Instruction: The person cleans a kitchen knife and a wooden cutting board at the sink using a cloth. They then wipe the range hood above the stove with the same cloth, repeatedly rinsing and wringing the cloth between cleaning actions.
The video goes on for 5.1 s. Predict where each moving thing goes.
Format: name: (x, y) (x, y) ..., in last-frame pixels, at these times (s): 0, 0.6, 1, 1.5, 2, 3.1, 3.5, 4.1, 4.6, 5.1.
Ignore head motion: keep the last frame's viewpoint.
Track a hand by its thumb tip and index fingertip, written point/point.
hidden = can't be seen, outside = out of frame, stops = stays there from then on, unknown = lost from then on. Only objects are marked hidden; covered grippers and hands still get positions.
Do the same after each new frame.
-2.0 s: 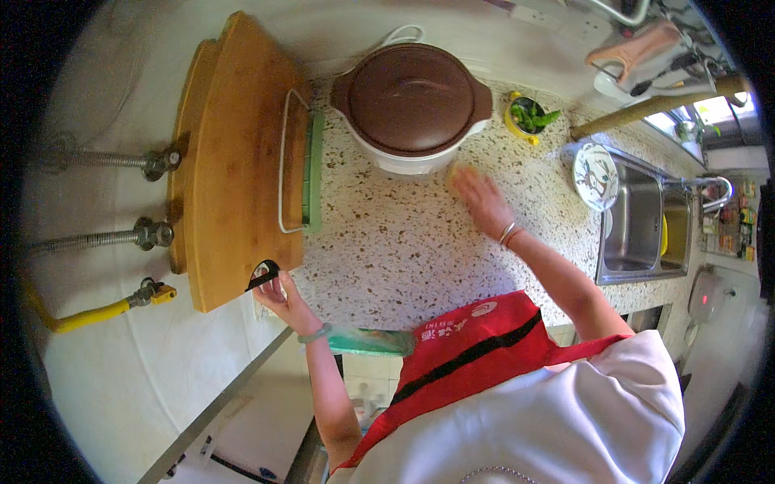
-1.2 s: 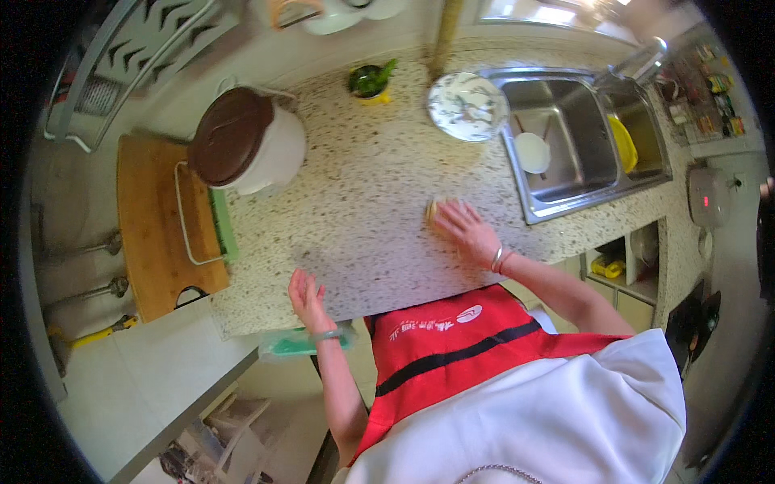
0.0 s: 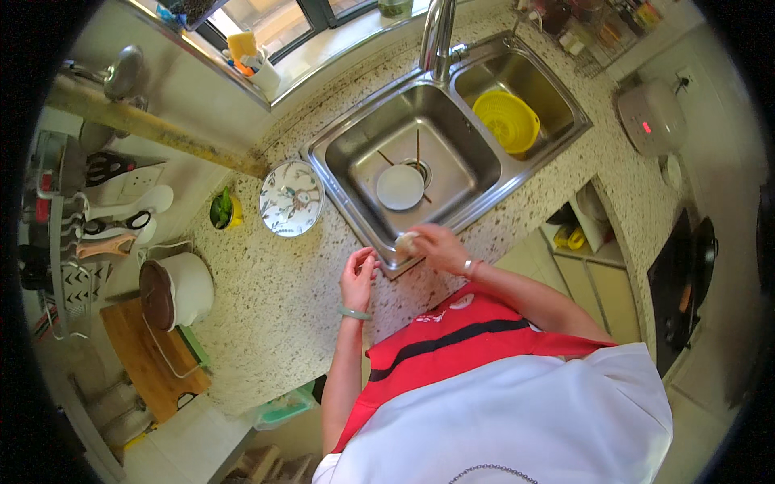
off-white cleaning cloth: (406, 246) (465, 122) (493, 44) (460, 83) (407, 87) (400, 242) (417, 137) (420, 131) (401, 139) (380, 155)
left hand: (371, 256)/(372, 249) (452, 196)/(449, 192) (430, 179)/(430, 178) (424, 166)/(425, 167) (396, 166)/(391, 165) (366, 193)/(360, 188) (389, 122)/(407, 126) (402, 116)/(407, 120) (369, 120)/(385, 141) (371, 132)/(388, 147)
right hand: (420, 240)/(414, 232) (479, 137)/(471, 129) (493, 54)/(495, 47) (454, 106)/(451, 97) (413, 100)/(409, 89) (417, 238)/(406, 241) (468, 57)/(463, 78) (448, 77)/(444, 85) (414, 124)/(415, 120) (394, 153)/(393, 149)

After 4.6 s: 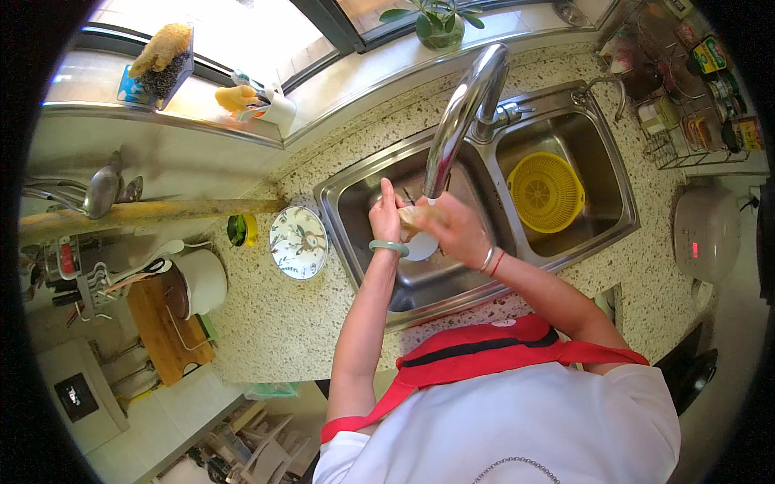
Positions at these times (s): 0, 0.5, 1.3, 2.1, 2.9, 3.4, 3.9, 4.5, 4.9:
off-white cleaning cloth: (412, 218) (390, 221) hidden (416, 233) (421, 226) (433, 215) (433, 215) (434, 214) (423, 226)
left hand: (386, 180)/(400, 207) (387, 191)/(403, 211) (406, 200)/(421, 211) (395, 209)/(417, 213) (406, 198)/(430, 202) (405, 203)/(419, 207) (427, 203)/(457, 214) (413, 203)/(443, 210) (439, 229)/(431, 240)
right hand: (425, 214)/(429, 205) (404, 225)/(406, 217) (408, 236)/(406, 220) (435, 218)/(436, 209) (406, 244)/(410, 233) (440, 185)/(443, 193) (450, 238)/(447, 234) (445, 199)/(417, 202) (408, 209)/(393, 193)

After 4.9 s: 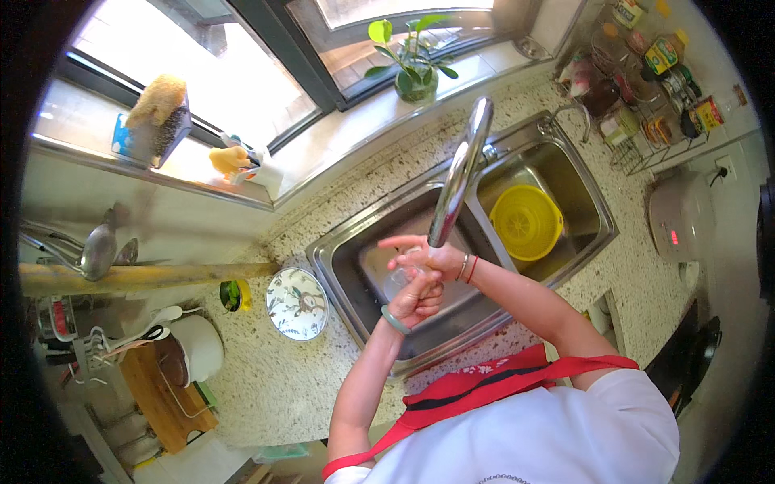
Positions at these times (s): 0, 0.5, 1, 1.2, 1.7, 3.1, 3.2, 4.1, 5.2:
off-white cleaning cloth: (419, 273) (429, 266) (438, 274) (435, 280) (429, 274) (356, 239) (353, 240) (352, 124) (420, 263)
left hand: (435, 274)/(428, 286) (444, 265)/(436, 259) (451, 277)/(443, 288) (453, 286)/(442, 295) (447, 283)/(442, 281) (353, 249)/(358, 223) (348, 253)/(351, 227) (367, 135)/(366, 110) (431, 263)/(439, 259)
right hand: (404, 260)/(386, 246) (409, 235)/(407, 232) (418, 256)/(403, 249) (408, 253)/(399, 260) (415, 242)/(415, 260) (421, 245)/(412, 252) (420, 245)/(412, 252) (433, 233)/(425, 239) (429, 263)/(418, 253)

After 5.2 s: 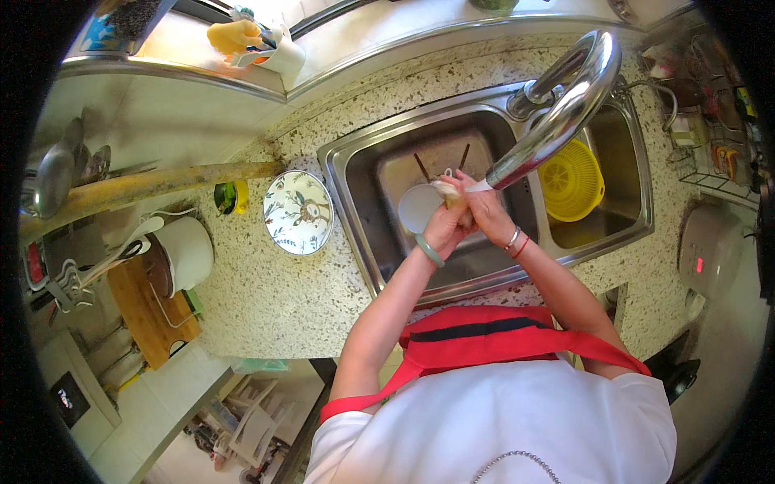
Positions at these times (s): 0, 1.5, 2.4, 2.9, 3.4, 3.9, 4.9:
off-white cleaning cloth: (449, 191) (454, 203) (487, 206) (507, 214) (475, 234) (482, 227) (530, 138)
left hand: (462, 194)/(471, 192) (490, 216)/(478, 224) (504, 219)/(489, 219) (502, 206)/(510, 213) (469, 219)/(477, 226) (467, 208)/(476, 210) (538, 199)/(539, 198)
right hand: (460, 194)/(449, 179) (443, 179)/(429, 175) (543, 130)/(537, 121) (548, 135)/(551, 114) (480, 216)/(477, 205) (490, 257)/(494, 241) (529, 141)/(530, 142)

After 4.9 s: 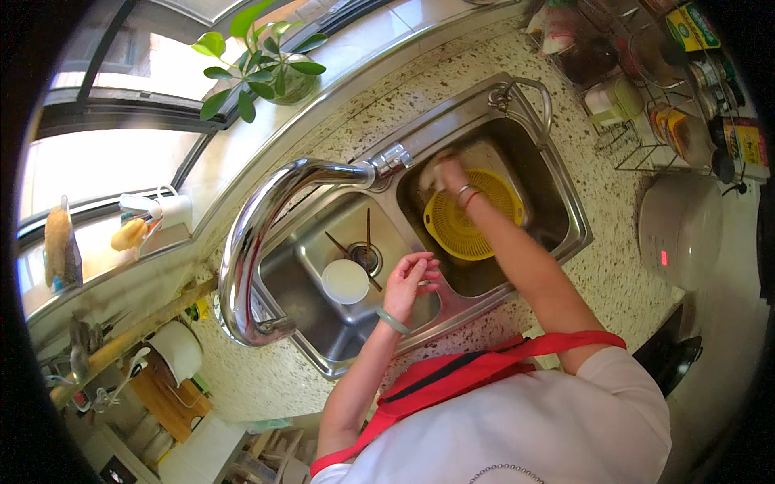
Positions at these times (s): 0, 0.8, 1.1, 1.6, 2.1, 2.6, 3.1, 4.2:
off-white cleaning cloth: (434, 174) (527, 100) (518, 108) (572, 241) (357, 371) (421, 380) (560, 457) (691, 438)
left hand: (424, 260)/(429, 255) (437, 255)/(439, 248) (443, 260)/(448, 254) (437, 285)/(443, 280) (321, 325)/(323, 318) (385, 366)/(408, 329) (580, 442)/(587, 445) (654, 440)/(656, 434)
right hand: (431, 179)/(435, 178) (535, 117)/(529, 94) (535, 127)/(523, 108) (555, 249)/(562, 242) (353, 367)/(347, 359) (437, 403)/(432, 383) (535, 465)/(554, 465) (688, 446)/(694, 437)

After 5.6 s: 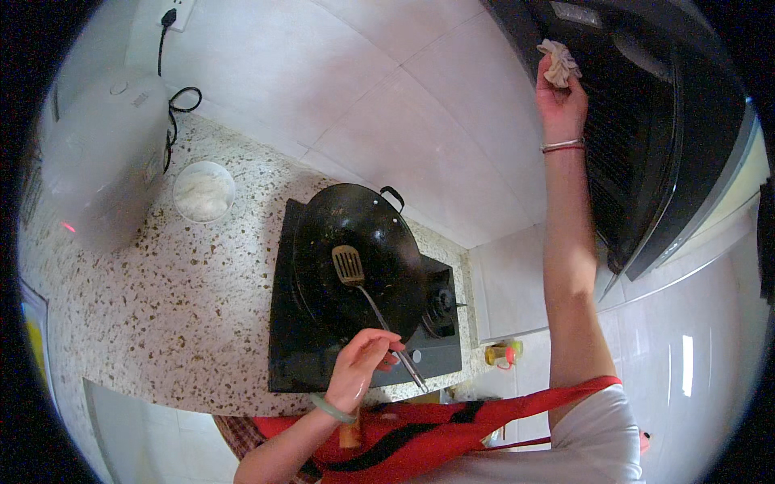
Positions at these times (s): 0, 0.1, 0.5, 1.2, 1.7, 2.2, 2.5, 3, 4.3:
off-white cleaning cloth: (558, 63) (568, 69) (571, 88) (591, 115) (579, 123) (579, 148) (565, 115) (486, 196) (623, 259)
left hand: (385, 339)/(397, 339) (384, 342)/(394, 341) (378, 338)/(390, 337) (374, 334)/(384, 334) (390, 332)/(401, 331) (372, 324)/(385, 323) (379, 333)/(391, 333) (375, 333)/(384, 319) (603, 291)/(579, 219)
right hand: (569, 68)/(564, 56) (580, 78)/(574, 63) (585, 96)/(575, 76) (603, 124)/(596, 108) (593, 131)/(587, 119) (589, 149)/(584, 136) (577, 114)/(572, 103) (513, 215)/(479, 169) (613, 279)/(627, 265)

